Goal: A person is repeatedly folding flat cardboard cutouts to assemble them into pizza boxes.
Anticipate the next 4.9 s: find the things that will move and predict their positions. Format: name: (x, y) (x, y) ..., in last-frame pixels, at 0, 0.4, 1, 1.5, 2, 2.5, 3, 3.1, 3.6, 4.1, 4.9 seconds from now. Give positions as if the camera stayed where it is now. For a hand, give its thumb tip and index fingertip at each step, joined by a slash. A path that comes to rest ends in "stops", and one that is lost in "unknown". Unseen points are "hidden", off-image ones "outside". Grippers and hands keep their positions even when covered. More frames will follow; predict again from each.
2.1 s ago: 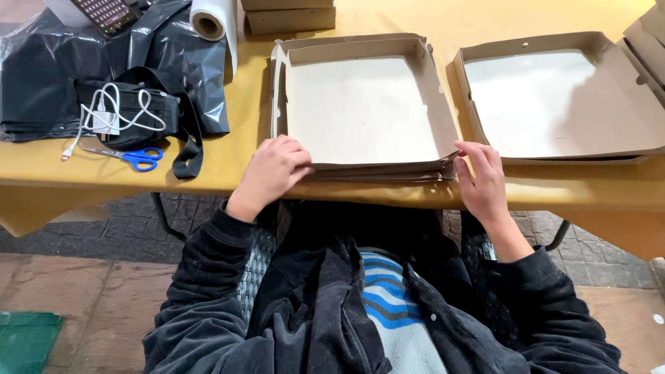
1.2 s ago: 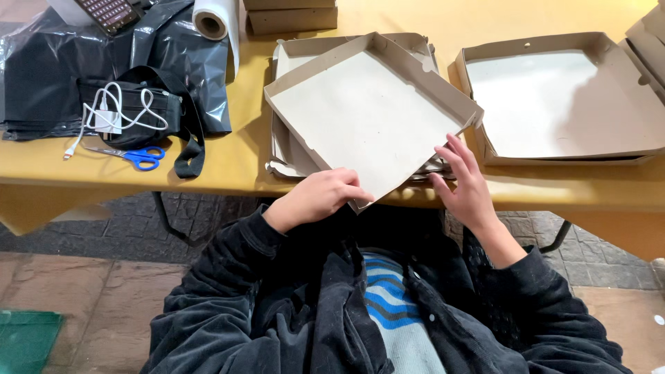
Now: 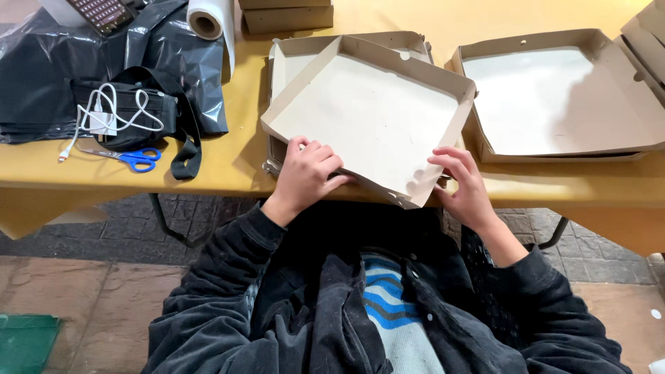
brown cardboard pizza box tray with white interior: (371, 116) (352, 116) (374, 113) (382, 117) (381, 108) (369, 112) (376, 112) (379, 108) (369, 99) (374, 106) (372, 105)
left hand: (352, 177)/(335, 168) (373, 180)/(358, 172) (296, 195)/(297, 183) (325, 186)/(322, 192) (366, 190)/(368, 191) (379, 194)/(386, 198) (360, 177)/(359, 157) (340, 165)/(337, 152) (330, 155)/(311, 155) (325, 155)/(330, 151) (320, 160)/(322, 155)
right hand: (430, 181)/(431, 158) (420, 187)/(420, 179) (463, 156)/(470, 154) (465, 159)/(474, 138) (431, 173)/(441, 143) (412, 182)/(422, 153) (420, 185)/(421, 182) (433, 177)/(433, 176) (491, 151)/(480, 126) (424, 163)/(421, 151) (315, 177)/(315, 174)

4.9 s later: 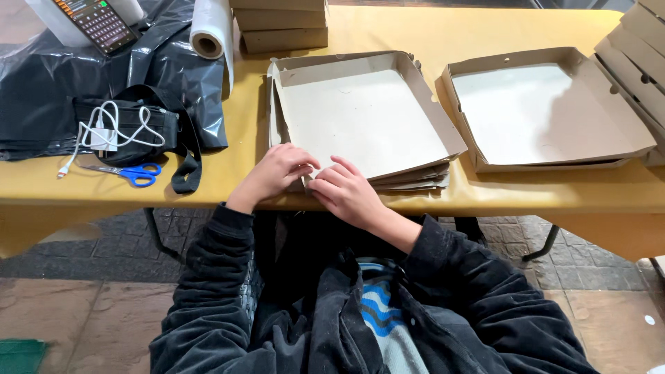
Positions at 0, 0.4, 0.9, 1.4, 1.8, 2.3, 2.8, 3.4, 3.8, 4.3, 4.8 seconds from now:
brown cardboard pizza box tray with white interior: (364, 119) (353, 119) (350, 117) (350, 120) (349, 119) (350, 122) (346, 118) (343, 119) (345, 115) (350, 117) (354, 121)
left hand: (315, 172)/(317, 167) (290, 151)/(289, 147) (316, 146)/(309, 132) (325, 158)/(304, 135) (325, 161)/(305, 136) (324, 130)/(320, 105) (309, 105)/(298, 84) (305, 105)/(294, 83) (296, 90)/(283, 70) (275, 66)/(285, 59) (279, 57)/(283, 56)
right hand: (310, 189)/(310, 186) (293, 190)/(287, 190) (342, 144)/(337, 143) (387, 154)/(394, 132) (390, 160)/(398, 137) (382, 115)/(384, 95) (395, 89)/(403, 71) (394, 99)/(402, 80) (390, 98)/(395, 85) (393, 98)/(398, 86) (396, 100)/(399, 87)

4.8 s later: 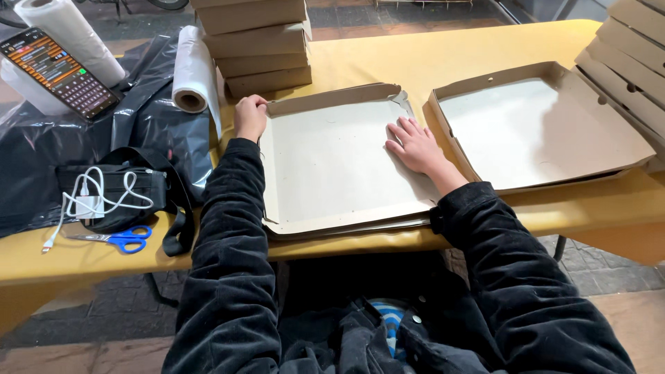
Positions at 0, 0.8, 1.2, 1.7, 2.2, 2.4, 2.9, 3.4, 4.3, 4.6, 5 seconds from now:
brown cardboard pizza box tray with white interior: (345, 162) (339, 174) (336, 177) (343, 175) (343, 176) (345, 177) (345, 179) (347, 180) (352, 179) stops
left hand: (262, 106)/(267, 105) (254, 127)/(268, 122) (252, 132)/(264, 126) (258, 134)/(261, 113) (255, 108)/(260, 106) (261, 113)/(262, 112) (258, 116)/(261, 117) (267, 120)/(270, 119) (267, 117)/(272, 120) (268, 116)/(271, 121) (262, 116)/(268, 119)
right hand: (385, 140)/(387, 125) (352, 157)/(342, 147) (291, 129)/(279, 113) (292, 129)/(289, 118) (294, 134)/(285, 118) (292, 134)/(285, 120) (283, 133)/(276, 112) (288, 138)/(283, 127) (285, 115)/(280, 110) (283, 114)/(277, 111) (278, 112)/(272, 116)

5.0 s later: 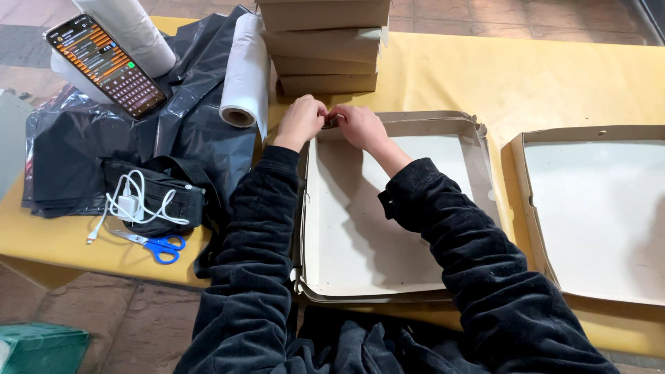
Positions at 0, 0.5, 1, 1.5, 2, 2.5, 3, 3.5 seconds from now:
brown cardboard pizza box tray with white interior: (403, 204) (404, 203) (405, 198) (404, 194) (408, 192) (402, 187) (408, 191) (408, 191)
left hand: (319, 117)/(325, 121) (316, 116)/(321, 122) (300, 110)/(304, 111) (311, 129)/(311, 122) (316, 126)/(314, 117) (326, 121)/(321, 108) (379, 146)/(379, 144) (494, 197)/(486, 182)
right hand: (337, 117)/(330, 119) (338, 118)/(332, 118) (332, 122)/(334, 117) (349, 116)/(350, 106) (352, 114)/(358, 109) (352, 117)/(344, 89) (346, 238)/(298, 214) (351, 373)/outside

